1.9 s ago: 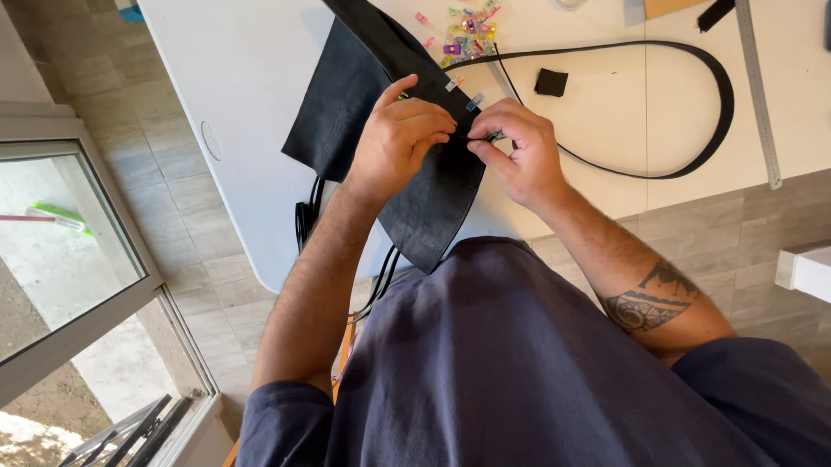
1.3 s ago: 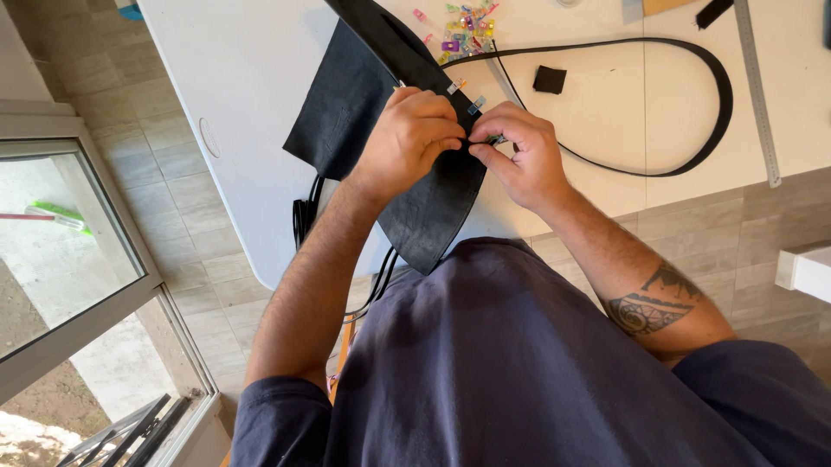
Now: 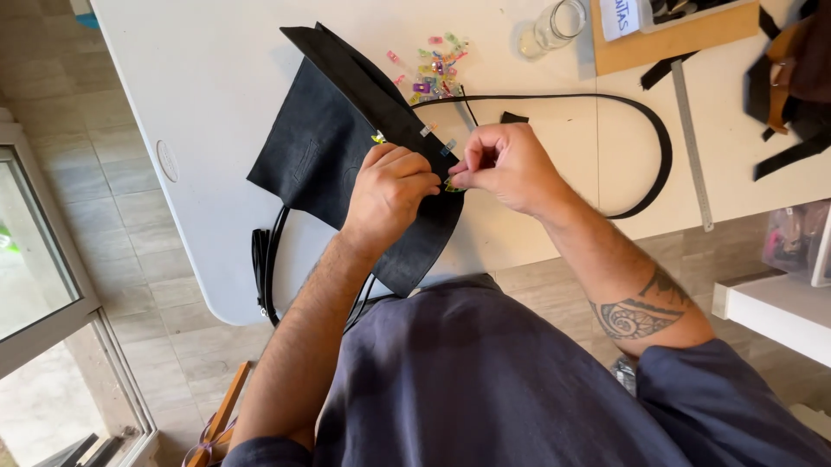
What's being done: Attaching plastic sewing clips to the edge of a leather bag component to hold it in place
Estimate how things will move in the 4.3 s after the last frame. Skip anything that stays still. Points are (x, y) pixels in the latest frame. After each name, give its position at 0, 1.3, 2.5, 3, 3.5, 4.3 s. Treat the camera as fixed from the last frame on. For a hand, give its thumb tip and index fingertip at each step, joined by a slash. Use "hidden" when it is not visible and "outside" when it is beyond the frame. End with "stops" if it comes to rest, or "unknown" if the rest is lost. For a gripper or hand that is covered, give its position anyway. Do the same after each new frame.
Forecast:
black leather bag: (357, 153) (348, 172) (322, 182) (313, 176) stops
left hand: (446, 181)/(437, 181) (401, 168)/(387, 185) (403, 233)/(402, 239) (417, 231)/(404, 234) (419, 222)/(401, 239) (421, 236)/(399, 252)
right hand: (453, 182)/(469, 171) (439, 194)/(445, 186) (421, 240)/(436, 236) (421, 243)/(435, 236) (416, 249)/(427, 249) (419, 254)/(423, 255)

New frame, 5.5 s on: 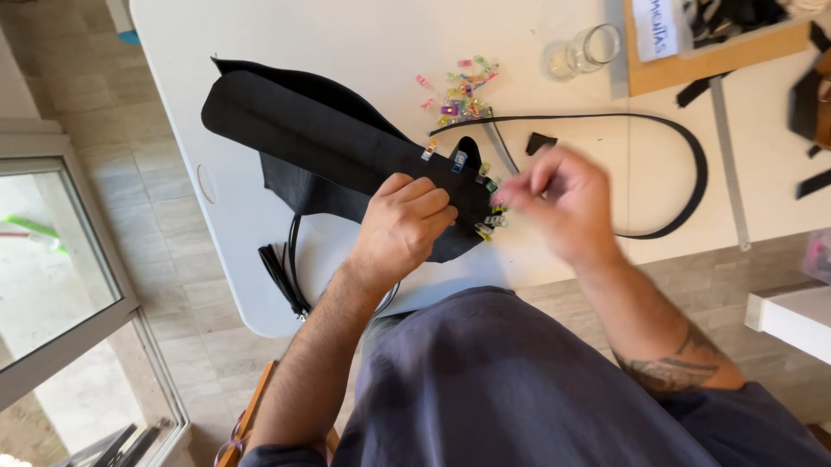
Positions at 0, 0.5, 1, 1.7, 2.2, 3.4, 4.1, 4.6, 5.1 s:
black leather bag: (351, 156) (345, 173) (374, 178) (386, 184) (333, 269) (348, 196) (326, 223) (309, 225) (327, 226)
yellow-green sewing clip: (492, 222) hidden hidden hidden hidden (473, 177) hidden hidden hidden
pink sewing clip: (500, 206) (464, 225) (468, 234) (492, 226) hidden (452, 214) (444, 210) hidden hidden
clear whitish sewing clip: hidden hidden hidden hidden hidden (484, 80) (444, 196) hidden hidden
left hand: (463, 203)/(446, 218) (455, 210)/(443, 229) (385, 217)/(369, 196) (415, 179)/(398, 190) (371, 288)/(375, 277) (402, 209)/(411, 221) (403, 213)/(400, 222) (390, 227)/(398, 230) (343, 246)/(334, 230)
right hand: (497, 192)/(534, 194) (462, 232)/(468, 215) (461, 230)/(464, 226) (482, 227)/(486, 218) (449, 243)/(450, 241) (491, 72)/(489, 73) (448, 194)/(444, 196) (424, 217)/(426, 215) (419, 235)/(434, 233)

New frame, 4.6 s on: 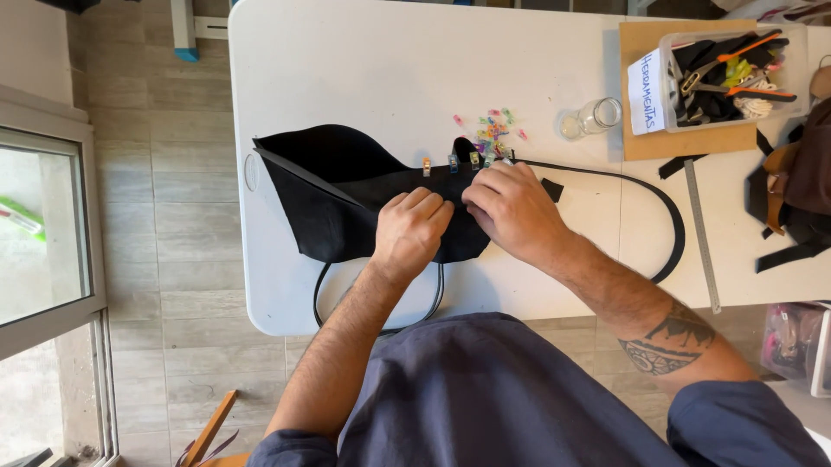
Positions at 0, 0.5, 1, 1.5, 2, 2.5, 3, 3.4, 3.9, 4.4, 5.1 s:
black leather bag: (370, 195) (387, 196) (403, 198) (407, 207) (411, 208) (407, 195) (388, 188) (373, 204) (366, 224) (395, 282) (404, 281)
pink sewing clip: hidden hidden hidden hidden hidden (521, 194) (505, 170) hidden hidden hidden (518, 308)
clear whitish sewing clip: hidden hidden hidden hidden hidden (507, 197) (492, 175) hidden hidden hidden (502, 305)
reddish-pink sewing clip: (522, 134) (522, 134) (522, 134) (522, 134) (522, 134) (522, 134) (487, 159) (435, 198) (429, 242) (439, 310) (429, 311)
left hand: (444, 204)/(447, 212) (404, 210)/(393, 201) (414, 212)/(407, 220) (408, 206)/(406, 216) (424, 215)/(423, 224) (407, 207)/(410, 218) (395, 193)/(397, 205) (398, 208)/(402, 215) (406, 243)/(406, 249) (426, 301)/(412, 282) (403, 267)/(402, 270)
right hand: (469, 205)/(473, 202) (464, 220)/(475, 221) (480, 222)/(490, 223) (487, 228)/(496, 229) (499, 228)/(507, 230) (548, 140)/(549, 134) (535, 120)/(536, 117) (436, 199)/(440, 203) (455, 216)/(455, 202) (432, 261)/(444, 252) (448, 262)/(455, 262)

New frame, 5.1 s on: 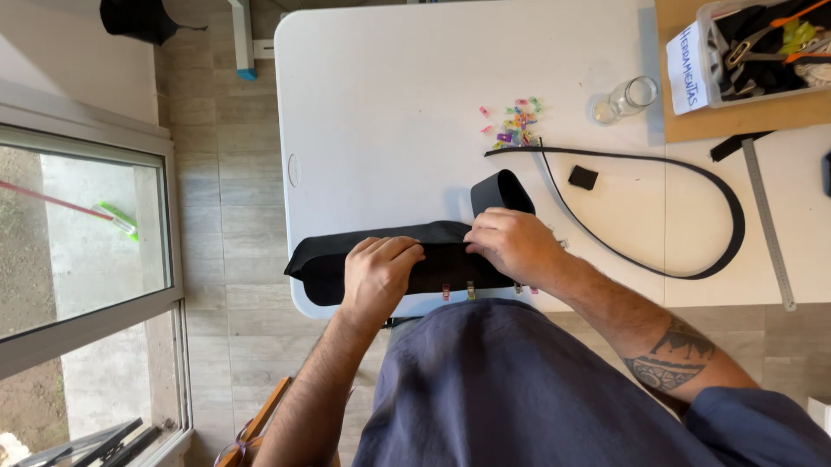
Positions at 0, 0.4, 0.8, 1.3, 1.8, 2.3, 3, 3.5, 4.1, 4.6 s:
black leather bag: (422, 263) (428, 263) (432, 257) (438, 235) (430, 238) (425, 258) (427, 254) (431, 232) (446, 198) (425, 205)
yellow-green sewing clip: hidden hidden hidden hidden (561, 209) hidden hidden (565, 216) (565, 189) hidden
pink sewing clip: (534, 289) (538, 278) (541, 269) (546, 254) (545, 240) (546, 257) (544, 252) (542, 248) (545, 218) hidden
clear whitish sewing clip: (518, 287) (522, 293) (524, 292) (530, 257) (529, 243) (531, 259) (528, 253) (526, 248) (529, 219) hidden
reddish-pink sewing clip: (445, 292) (450, 297) (452, 297) (456, 280) (458, 269) (463, 279) (460, 276) hidden hidden hidden
green sewing clip: hidden hidden hidden (547, 116) (501, 157) (470, 225) (465, 220) (463, 198) (469, 171) (460, 170)
translucent sewing clip: hidden hidden hidden hidden hidden hidden hidden hidden (531, 118) (506, 215)
left hand: (420, 249)/(420, 253) (428, 247)/(429, 244) (434, 244)/(428, 251) (430, 222)/(428, 231) (433, 219)/(428, 227) (437, 231)/(429, 238) (434, 232)/(426, 233) (490, 249)/(488, 256) (492, 210)/(492, 220) (482, 212)/(486, 222)
right hand: (465, 245)/(472, 246) (463, 248)/(470, 247) (464, 246)/(476, 246) (536, 118)/(546, 110) (507, 154)/(510, 146) (471, 226)/(488, 218) (494, 251)/(503, 254) (555, 169)/(552, 176) (532, 122)/(526, 104) (510, 206)/(511, 222)

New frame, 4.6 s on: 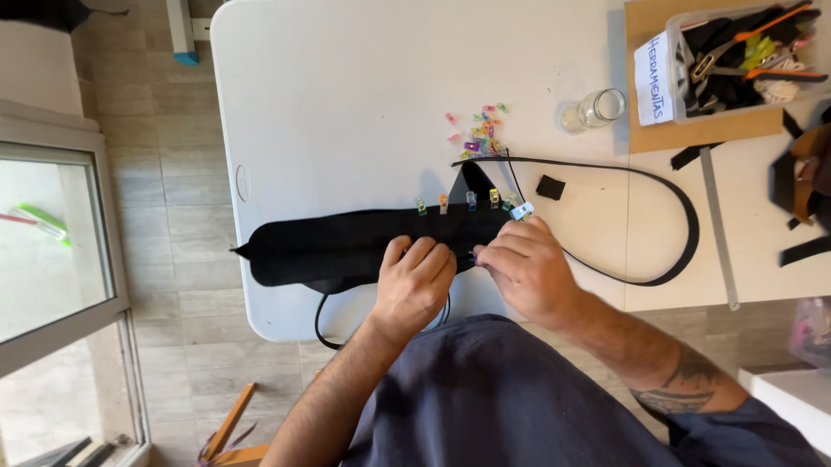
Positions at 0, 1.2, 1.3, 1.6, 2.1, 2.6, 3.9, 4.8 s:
black leather bag: (383, 246) (367, 283) (365, 272) (363, 258) (341, 243) (293, 253) (380, 331) (380, 340)
reddish-pink sewing clip: hidden (394, 321) (403, 318) (427, 282) (427, 302) (257, 305) (334, 377) (335, 380)
green sewing clip: (422, 206) (421, 268) (431, 263) (414, 272) (380, 290) (338, 311) (375, 410) (371, 415)
translucent sewing clip: (473, 257) (419, 327) hidden hidden hidden hidden hidden hidden
left hand: (447, 257)/(451, 263) (280, 257)/(270, 258) (285, 255)/(275, 255) (296, 236)/(286, 246) (239, 173)/(202, 172) (265, 110)/(243, 95) (426, 289)/(434, 268) (428, 285)/(425, 274)
right hand: (477, 246)/(478, 264) (426, 333)/(437, 321) (411, 323)/(420, 299) (388, 232)/(375, 204) (405, 194)/(405, 180) (320, 238)/(340, 227) (438, 294)/(446, 311) (435, 309)/(443, 326)

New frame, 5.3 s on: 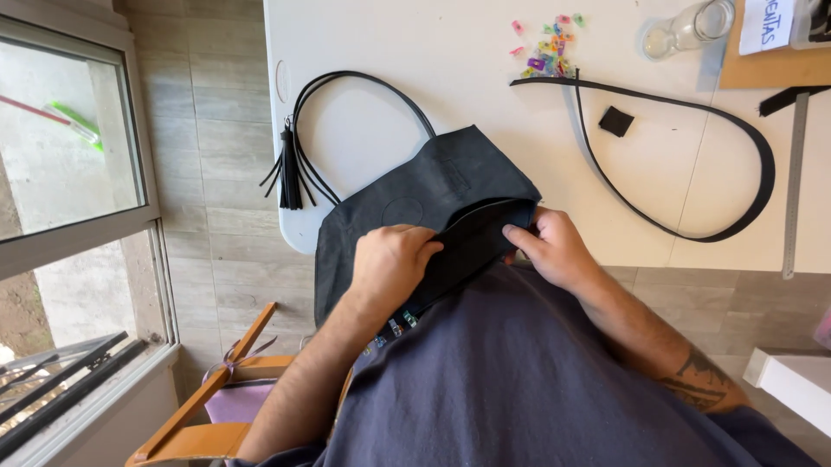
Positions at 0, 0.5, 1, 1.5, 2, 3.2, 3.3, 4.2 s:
black leather bag: (422, 227) (420, 222) (423, 252) (422, 247) (422, 245) (446, 212) (439, 214) (409, 233)
yellow sewing clip: hidden hidden hidden hidden hidden (561, 56) (573, 51) (483, 229)
left hand: (438, 247)/(434, 237) (436, 249)/(424, 255) (464, 267)/(452, 266) (468, 247)/(457, 252) (464, 239)/(458, 255) (456, 230)/(453, 236) (455, 228)/(446, 240) (452, 222)/(447, 242)
right hand: (501, 227)/(517, 245) (494, 220)/(490, 196) (517, 273)/(509, 265) (527, 257)/(527, 245) (527, 245)/(529, 245) (552, 64)/(559, 54) (576, 50)/(571, 48) (482, 227)/(478, 223)

